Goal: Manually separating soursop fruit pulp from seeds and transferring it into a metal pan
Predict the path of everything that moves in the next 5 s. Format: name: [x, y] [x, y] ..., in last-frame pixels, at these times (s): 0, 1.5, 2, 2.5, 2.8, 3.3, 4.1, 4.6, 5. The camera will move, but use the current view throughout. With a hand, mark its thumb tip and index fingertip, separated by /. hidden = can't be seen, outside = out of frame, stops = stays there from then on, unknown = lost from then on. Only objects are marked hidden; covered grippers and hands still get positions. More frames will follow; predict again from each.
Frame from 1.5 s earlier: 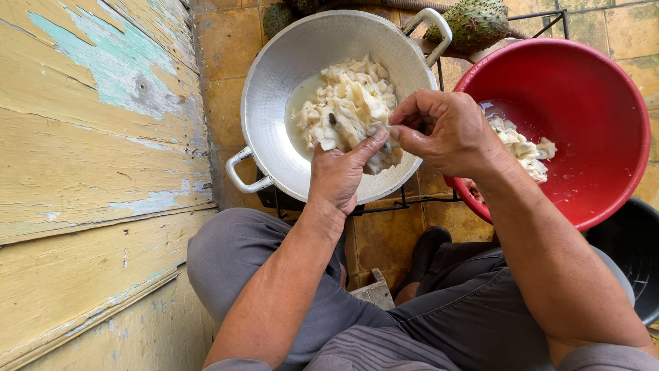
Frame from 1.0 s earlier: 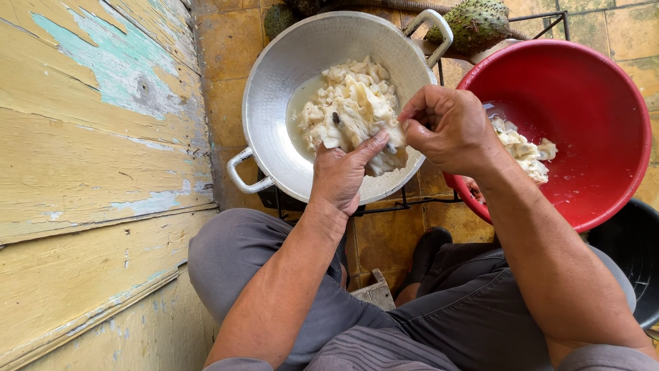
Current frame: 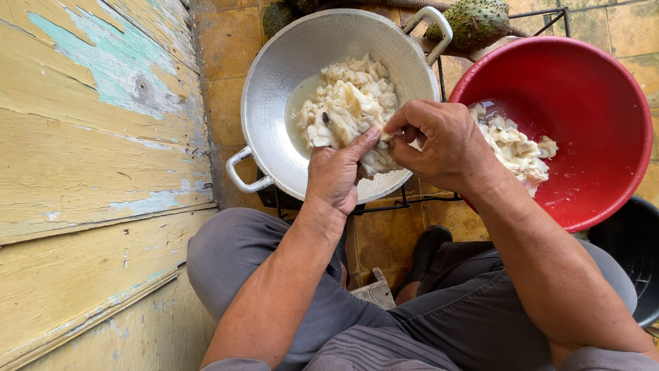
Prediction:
large soursop chunk with patch of green rind: [346, 120] [349, 117] [344, 116] [347, 114] [347, 114] [329, 109] [327, 112] [335, 113] [334, 110]
left hand: [375, 131]/[361, 124] [377, 136]/[368, 136] [374, 130]/[356, 127] [373, 128]/[355, 122] [371, 125]/[352, 120] [342, 116]/[335, 112] [339, 114]/[335, 113] [354, 121]/[347, 116] [353, 117]/[343, 111]
right hand: [397, 136]/[390, 131] [397, 132]/[389, 132] [384, 131]/[384, 127] [393, 127]/[396, 133] [400, 129]/[399, 129] [407, 121]/[415, 119] [390, 139]/[386, 124] [394, 136]/[391, 129] [398, 135]/[393, 126]

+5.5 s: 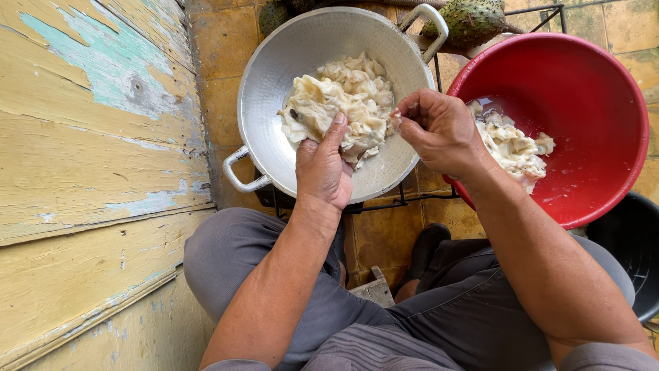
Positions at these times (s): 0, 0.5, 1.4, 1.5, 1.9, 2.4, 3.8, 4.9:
left hand: [340, 116]/[332, 114] [336, 116]/[330, 113] [340, 116]/[335, 112] [337, 115]/[332, 113] [337, 117]/[331, 113] [351, 124]/[341, 117] [336, 121]/[332, 121] [347, 118]/[339, 110]
right hand: [400, 124]/[397, 116] [392, 132]/[392, 123] [405, 124]/[401, 120] [406, 125]/[403, 118] [394, 131]/[387, 126] [385, 133]/[384, 129] [390, 126]/[386, 123] [384, 127]/[378, 130]

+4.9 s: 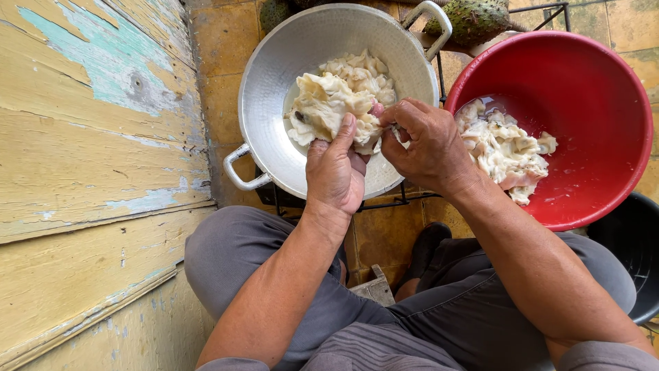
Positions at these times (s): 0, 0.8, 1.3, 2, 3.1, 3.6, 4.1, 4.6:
large soursop chunk with patch of green rind: [332, 107] [322, 105] [303, 106] [291, 107] [315, 105] [338, 103] [338, 103] [328, 100]
left hand: [349, 116]/[341, 108] [356, 117]/[331, 111] [339, 109]/[309, 127] [328, 117]/[311, 109] [346, 114]/[320, 106] [356, 119]/[353, 108] [363, 120]/[340, 106] [350, 111]/[330, 101]
right hand: [386, 125]/[380, 128] [401, 118]/[397, 122] [400, 115]/[390, 115] [380, 101]/[368, 92] unknown

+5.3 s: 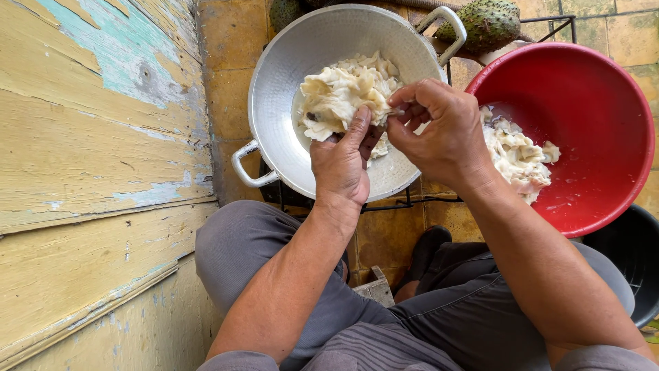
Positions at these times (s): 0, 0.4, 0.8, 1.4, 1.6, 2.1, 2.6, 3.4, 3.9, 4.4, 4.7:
large soursop chunk with patch of green rind: [341, 100] [343, 102] [324, 93] [330, 92] [339, 92] [344, 93] [327, 94] [345, 104] [346, 104] [340, 102] [340, 102]
left hand: [365, 113]/[341, 101] [366, 115]/[343, 103] [346, 107]/[324, 99] [363, 111]/[333, 97] [370, 113]/[336, 92] [354, 106]/[322, 88] [336, 102]/[310, 93] [359, 111]/[330, 102] [356, 112]/[329, 103] [349, 110]/[325, 101] [347, 111]/[324, 102]
right hand: [391, 117]/[396, 106] [399, 115]/[398, 112] [412, 116]/[410, 109] [396, 130]/[397, 120] [393, 123]/[392, 119] [407, 116]/[407, 122] [404, 121]/[413, 104] [393, 124]/[402, 111] [407, 122]/[407, 114] [399, 117]/[404, 120] [402, 118]/[405, 122]

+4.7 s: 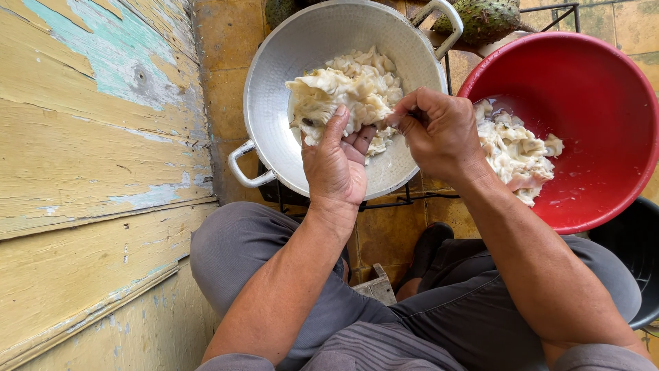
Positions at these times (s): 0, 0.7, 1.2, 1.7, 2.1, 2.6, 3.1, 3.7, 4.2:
large soursop chunk with patch of green rind: [333, 100] [324, 99] [342, 103] [321, 99] [327, 100] [342, 100] [346, 103] [341, 101] [341, 100]
left hand: [340, 108]/[317, 100] [335, 107]/[310, 98] [354, 111]/[328, 101] [333, 106]/[310, 98] [338, 108]/[315, 101] [356, 111]/[330, 101] [360, 112]/[333, 100] [350, 108]/[323, 99] [355, 112]/[331, 98]
right hand: [396, 114]/[398, 119] [402, 111]/[402, 109] [398, 118]/[396, 110] [407, 118]/[405, 115] [404, 114]/[400, 112] [391, 120]/[393, 115] [399, 123]/[398, 120] stops

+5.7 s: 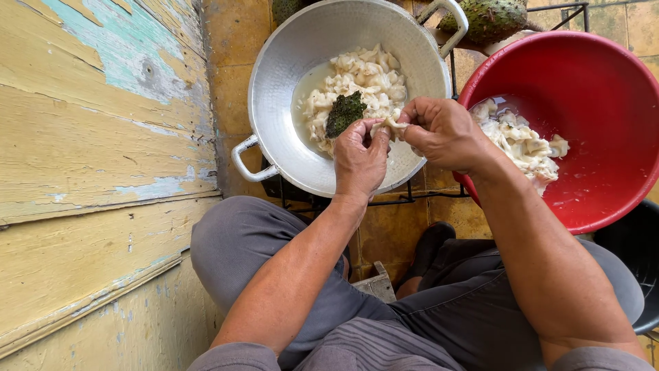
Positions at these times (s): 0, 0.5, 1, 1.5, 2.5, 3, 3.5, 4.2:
small piece of white soursop pulp: [387, 126] [362, 116] [369, 121] [387, 119] [390, 117] [385, 117] [355, 106] [359, 114]
left hand: [385, 125]/[386, 123] [365, 116]/[366, 113] [375, 121]/[375, 116] [392, 121]/[393, 119] [394, 120]/[391, 119] [391, 115]/[389, 112] [358, 101]/[356, 96] [365, 109]/[362, 107]
right hand: [408, 135]/[402, 132] [402, 124]/[410, 111] [412, 111]/[405, 109] [401, 116]/[400, 120] [403, 115]/[400, 113] [412, 121]/[407, 114] [406, 112]/[409, 99] [414, 116]/[408, 105]

